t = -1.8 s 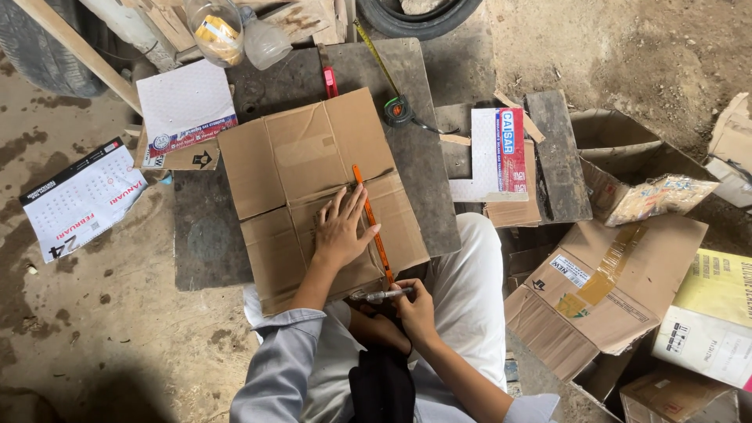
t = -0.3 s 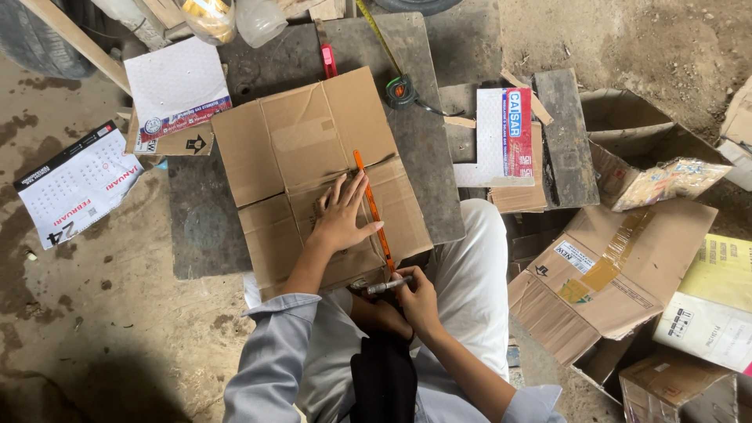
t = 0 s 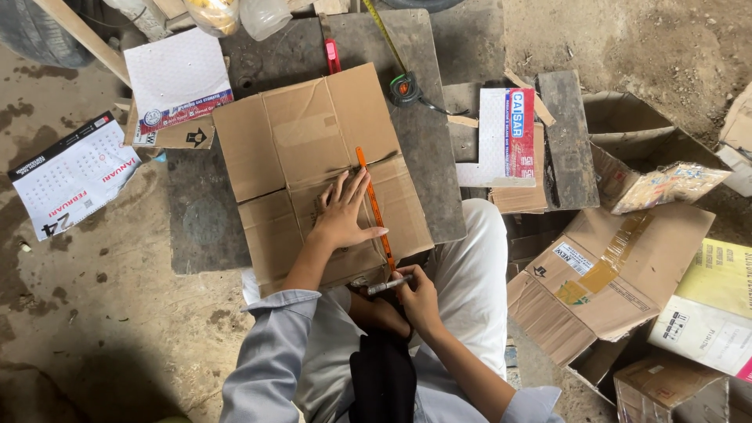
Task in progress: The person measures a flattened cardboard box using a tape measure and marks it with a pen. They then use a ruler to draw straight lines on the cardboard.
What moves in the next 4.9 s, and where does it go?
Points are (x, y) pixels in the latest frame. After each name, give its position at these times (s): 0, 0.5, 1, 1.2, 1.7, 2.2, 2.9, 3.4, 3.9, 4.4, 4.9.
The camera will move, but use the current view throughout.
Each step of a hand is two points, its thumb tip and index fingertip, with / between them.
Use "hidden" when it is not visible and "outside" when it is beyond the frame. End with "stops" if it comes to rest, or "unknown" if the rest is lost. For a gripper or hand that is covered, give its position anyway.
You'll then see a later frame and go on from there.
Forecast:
orange hacksaw blade ruler: (376, 211) (379, 227) (381, 225) (381, 225) (381, 225) (382, 224) (381, 223) (378, 227) (380, 224) (378, 227) (395, 210)
silver pen: (387, 284) (394, 228) (403, 166) (401, 165) (399, 174) (402, 184) (402, 205) (401, 201) (416, 236) (431, 280) (427, 257)
left hand: (388, 233)/(370, 176) (387, 237)/(368, 179) (388, 240)/(366, 184) (388, 239)/(366, 187) (390, 238)/(368, 183) (390, 238)/(368, 181) (391, 235)/(375, 195) (393, 258)/(374, 196) (390, 258)/(375, 194) (390, 260)/(374, 195) (254, 254)/(234, 248)
right hand: (396, 272)/(397, 274) (430, 232)/(425, 230) (371, 168)/(378, 164) (371, 169)/(379, 164) (373, 180)/(376, 174) (377, 196)/(383, 192) (383, 217)/(385, 213) (385, 215)/(387, 209) (391, 242)/(394, 236) (418, 287)/(411, 275) (415, 277)/(412, 278)

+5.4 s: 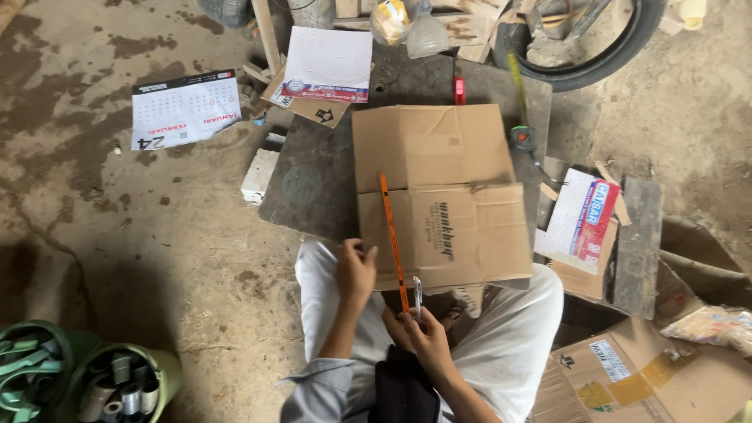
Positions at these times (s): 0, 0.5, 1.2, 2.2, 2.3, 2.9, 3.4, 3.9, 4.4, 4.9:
silver pen: (418, 298) (407, 300) (405, 301) (405, 305) (405, 305) (406, 305) (406, 304) (407, 304) (408, 303) (447, 285)
left hand: (372, 248)/(359, 243) (395, 239)/(393, 211) (391, 240)/(392, 212) (394, 242)/(392, 211) (393, 242)/(392, 212) (393, 243)/(391, 213) (402, 260)/(393, 211) (401, 261)/(392, 212) (402, 271)/(392, 212) (400, 278)/(391, 215)
right hand: (407, 314)/(401, 318) (398, 315)/(408, 330) (398, 315)/(411, 329) (397, 318)/(399, 327) (396, 318)/(399, 328) (399, 319)/(402, 330) (398, 319)/(402, 330) (400, 319)/(405, 330) (402, 320)/(406, 330) (434, 293)/(427, 298)

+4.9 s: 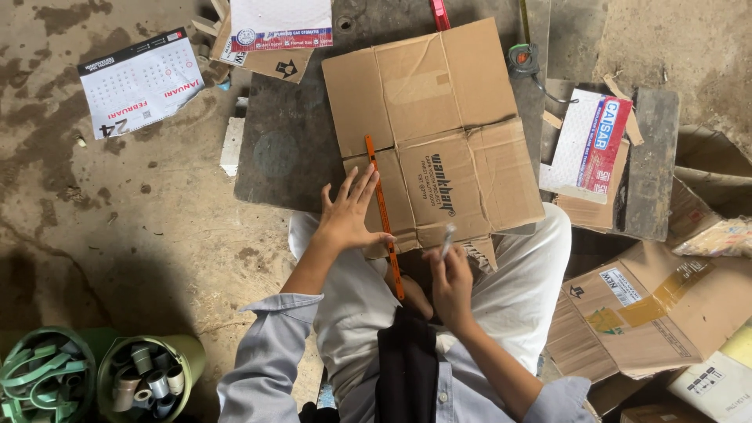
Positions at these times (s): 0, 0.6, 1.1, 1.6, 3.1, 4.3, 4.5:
flattened brown cardboard box: (431, 137) (431, 137) (431, 137) (431, 137) (431, 137) (403, 135) (392, 129)
orange hacksaw blade ruler: (384, 217) (385, 218) (386, 219) (385, 221) (386, 222) (554, 168) (554, 170)
silver pen: (447, 242) (421, 203) (417, 168) (400, 158) (414, 256) (575, 256) (575, 257)
left hand: (396, 240)/(377, 173) (393, 243)/(379, 174) (394, 246)/(378, 175) (394, 247)/(377, 177) (393, 252)/(378, 177) (314, 224)/(310, 217) (289, 204)/(290, 195)
right hand: (433, 252)/(427, 258) (404, 198)/(399, 190) (403, 171)/(406, 165) (391, 163)/(388, 156) (419, 272)/(424, 274) (560, 260)/(553, 256) (561, 261)/(554, 258)

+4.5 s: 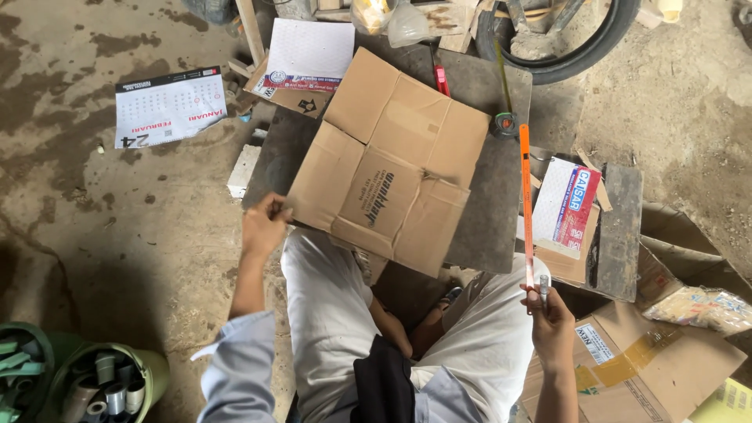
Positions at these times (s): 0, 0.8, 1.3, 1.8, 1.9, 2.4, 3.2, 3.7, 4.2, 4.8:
flattened brown cardboard box: (391, 162) (381, 163) (381, 163) (381, 163) (381, 163) (381, 163) (380, 165) (375, 178) (376, 187) (377, 187)
orange hacksaw blade ruler: (528, 211) (478, 204) (357, 261) (363, 263) (358, 268) (366, 264) (435, 185) (436, 189) (389, 191) (393, 194)
silver pen: (544, 291) (465, 291) (417, 290) (446, 288) (446, 293) (440, 292) (491, 255) (492, 256) (448, 231) (448, 238)
left hand: (291, 214)/(293, 206) (316, 242)/(316, 230) (347, 257)/(348, 259) (350, 255)/(351, 256) (352, 260)/(350, 262) (348, 251)/(346, 247) (309, 217)/(297, 218) (319, 216)/(280, 207) (354, 185)/(342, 163) (376, 180)/(361, 159)
right hand: (531, 294)/(525, 292) (497, 286)/(492, 275) (416, 300)/(415, 304) (435, 297)/(425, 298) (436, 300)/(425, 301) (428, 302)/(427, 297) (477, 251)/(471, 250) (480, 254)/(474, 254) (437, 234)/(431, 238) (438, 238)/(434, 245)

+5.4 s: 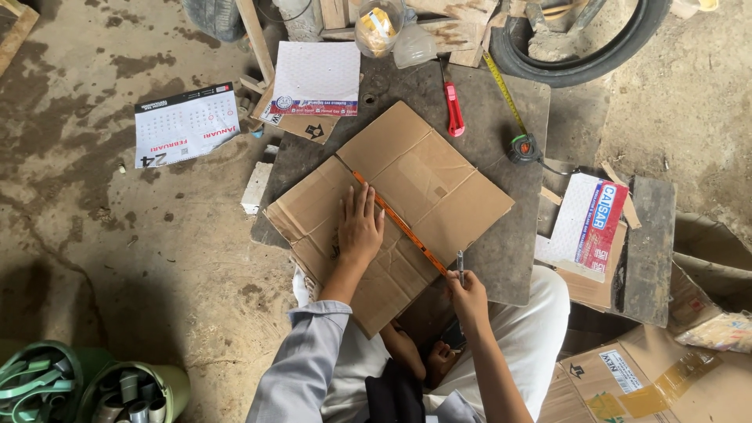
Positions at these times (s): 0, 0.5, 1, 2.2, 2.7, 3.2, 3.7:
left hand: (383, 211)/(372, 189) (382, 211)/(372, 191) (399, 217)/(371, 190) (400, 215)/(371, 190) (401, 221)/(372, 190) (396, 217)/(369, 191) (366, 209)/(355, 191)
right hand: (447, 271)/(446, 277) (448, 273)/(447, 276) (459, 269)/(452, 274) (458, 261)/(454, 264) (453, 273)/(452, 276) stops

